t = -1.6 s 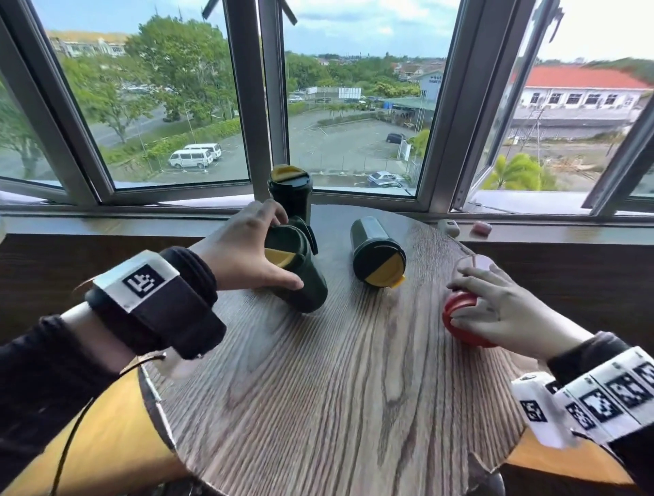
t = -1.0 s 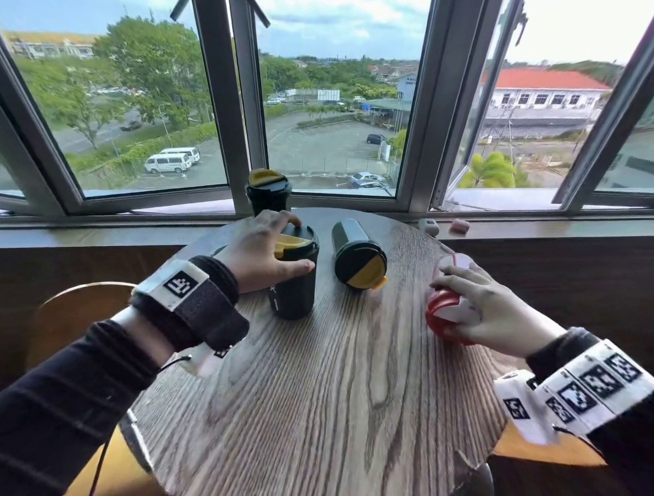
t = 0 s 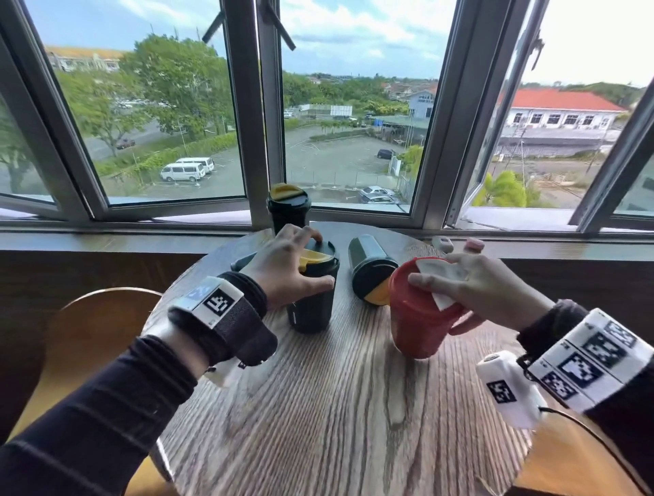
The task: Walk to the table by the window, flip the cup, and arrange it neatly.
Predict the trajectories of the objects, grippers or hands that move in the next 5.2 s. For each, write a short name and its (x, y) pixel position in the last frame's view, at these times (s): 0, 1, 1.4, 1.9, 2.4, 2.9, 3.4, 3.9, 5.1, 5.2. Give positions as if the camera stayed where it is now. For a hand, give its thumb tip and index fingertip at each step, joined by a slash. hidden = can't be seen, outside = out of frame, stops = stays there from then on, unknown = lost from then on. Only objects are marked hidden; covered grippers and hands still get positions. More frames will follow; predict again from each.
green tumbler with yellow lid flap: (372, 269) (372, 269) (372, 269) (372, 267) (374, 239) (389, 231) (391, 232) (400, 228) stops
green tumbler with yellow lid flap: (243, 265) (243, 265) (243, 265) (243, 265) (243, 265) (243, 265) (243, 265) (243, 265) (243, 265) (274, 285)
left hand: (335, 280)/(321, 239) (340, 260)/(324, 237) (342, 258)/(324, 238) (338, 259)/(326, 236) (337, 258)/(326, 237) (338, 258)/(326, 237) (338, 259)/(325, 236) (340, 258)/(325, 236) (302, 261)/(301, 236) (307, 260)/(303, 236)
right hand: (410, 280)/(417, 281) (432, 235)/(427, 234) (392, 275)/(352, 244) (375, 274)/(349, 261) (383, 263)/(360, 218) (387, 221)/(389, 205) (391, 220)/(394, 207) (436, 238)/(394, 234) (420, 291)/(392, 272) (421, 290)/(393, 271)

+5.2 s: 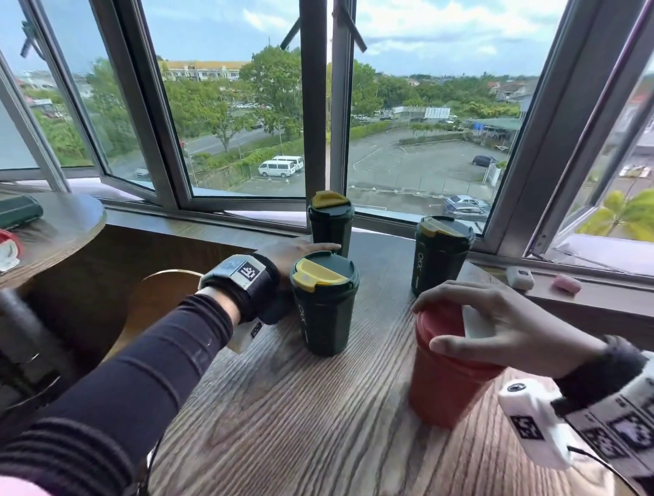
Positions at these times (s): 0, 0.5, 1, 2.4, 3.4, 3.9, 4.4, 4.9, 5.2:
green tumbler with yellow lid flap: (326, 305) (326, 305) (326, 305) (333, 320) (335, 331) (335, 331) (331, 329) stops
red tumbler with white lid flap: (454, 368) (454, 368) (454, 368) (450, 361) (422, 361) (413, 369) (389, 386) stops
green tumbler with yellow lid flap: (279, 302) (275, 265) (260, 269) (258, 262) stops
left hand: (330, 278)/(337, 250) (298, 268)/(284, 228) (269, 279)/(236, 246) (346, 329)/(332, 262) (345, 349)/(331, 269) (340, 348)/(331, 269) (338, 346)/(329, 266) (333, 342)/(330, 264) (329, 341)/(332, 271)
right hand: (436, 347)/(413, 312) (438, 347)/(414, 315) (441, 350)/(413, 312) (453, 401)/(432, 297) (424, 408)/(419, 305) (420, 428)/(408, 305) (379, 448)/(383, 327) (376, 450)/(387, 327) (379, 444)/(384, 329)

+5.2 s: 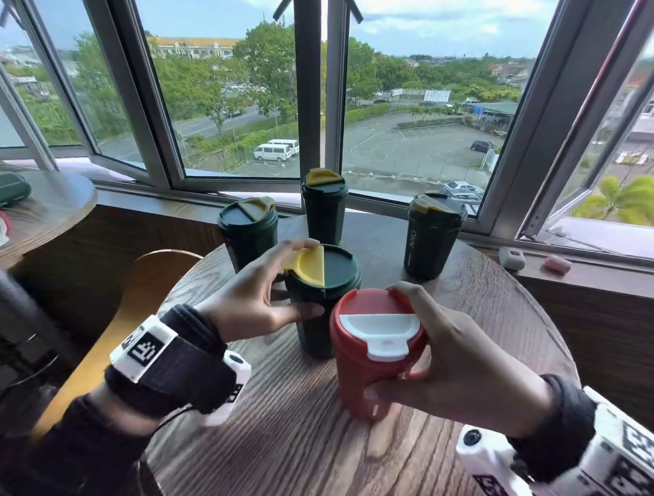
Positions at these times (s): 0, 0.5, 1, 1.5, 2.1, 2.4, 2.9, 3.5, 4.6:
green tumbler with yellow lid flap: (321, 298) (308, 292) stops
red tumbler with white lid flap: (375, 354) (358, 340) stops
green tumbler with yellow lid flap: (432, 237) (432, 237) (432, 237) (432, 237) (432, 237) (435, 235) (433, 236) (426, 230) (420, 292)
left hand: (320, 310)/(324, 244) (310, 305)/(308, 237) (312, 303)/(308, 236) (309, 302)/(308, 236) (310, 283)/(309, 234) stops
right hand: (365, 404)/(373, 298) (347, 386)/(357, 285) (353, 383)/(360, 288) (355, 385)/(362, 279) (432, 220)/(458, 186) (442, 232)/(442, 204) (449, 226)/(424, 213) (421, 228)/(435, 193) (427, 310)/(418, 247)

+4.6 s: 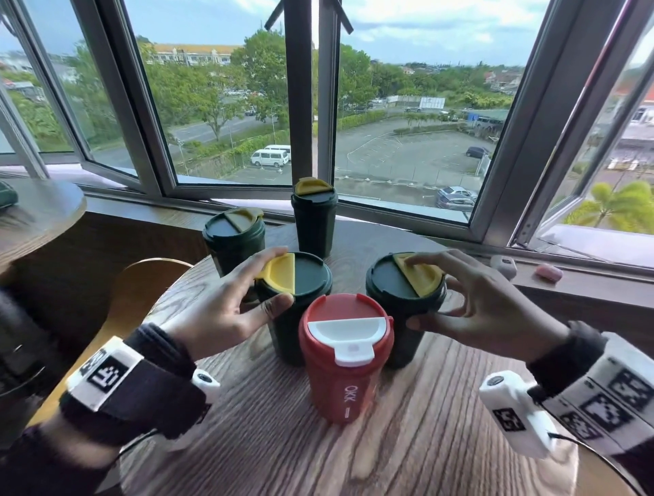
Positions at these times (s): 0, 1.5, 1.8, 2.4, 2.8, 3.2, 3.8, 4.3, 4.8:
green tumbler with yellow lid flap: (314, 217) (314, 217) (314, 217) (314, 217) (315, 217) (325, 219) (348, 235) (361, 248) (362, 250)
left hand: (289, 301)/(296, 247) (282, 308)/(279, 246) stops
right hand: (411, 326)/(404, 260) (398, 337)/(396, 262) (416, 251)/(405, 213) (329, 202)/(323, 168) (321, 225)/(302, 177) (340, 226)/(320, 185) (365, 246)/(350, 203) (370, 256)/(356, 213) (375, 263)/(355, 214)

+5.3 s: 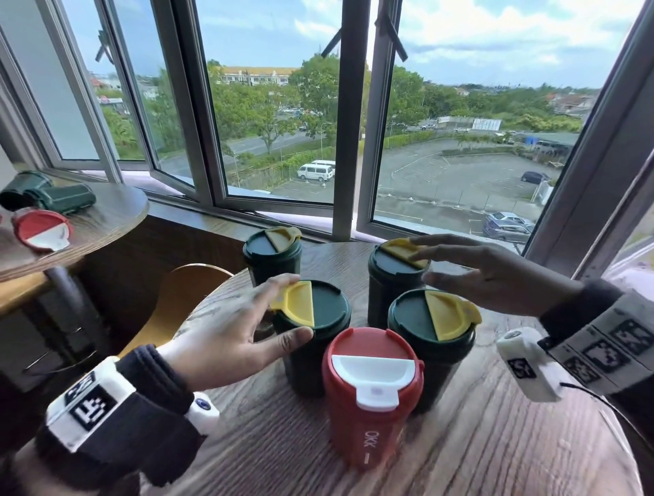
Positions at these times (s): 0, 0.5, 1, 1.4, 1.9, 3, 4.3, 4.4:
green tumbler with yellow lid flap: (273, 261) (273, 272) (281, 269) (279, 269) (298, 267) (337, 274) (331, 275) (331, 275)
left hand: (313, 337)/(314, 270) (286, 259)/(287, 237) (295, 269)/(295, 230) (297, 270)/(282, 226) (324, 262)/(299, 232) (346, 257)/(343, 243) (310, 360)/(312, 279) (310, 361)/(309, 279)
right hand: (429, 279)/(402, 259) (420, 323)/(388, 286) (416, 319)/(389, 288) (416, 319)/(391, 288) (412, 316)/(392, 287) (417, 316)/(392, 287) (446, 365)/(440, 290) (449, 363)/(442, 289)

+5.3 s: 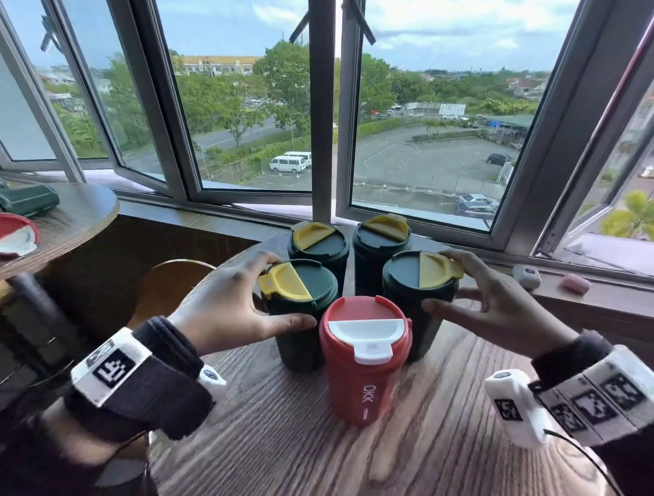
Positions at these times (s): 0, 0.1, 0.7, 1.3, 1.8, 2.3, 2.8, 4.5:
green tumbler with yellow lid flap: (299, 313) (300, 313) (301, 313) (308, 315) (309, 317) (312, 316) (312, 315) (307, 306)
red tumbler with white lid flap: (365, 360) (365, 360) (364, 358) (382, 354) (381, 353) (382, 351) (381, 349) (372, 333)
green tumbler with yellow lid flap: (420, 303) (420, 303) (420, 289) stops
left hand: (312, 327)/(294, 262) (311, 328)/(293, 263) (312, 337)/(294, 259) (329, 346)/(301, 265) (332, 344)/(301, 268) (340, 340)/(303, 270) (330, 342)/(300, 267) unknown
right hand: (434, 311)/(431, 253) (432, 311)/(434, 249) (383, 397)/(371, 315) (409, 370)/(390, 316) (411, 370)/(389, 314) stops

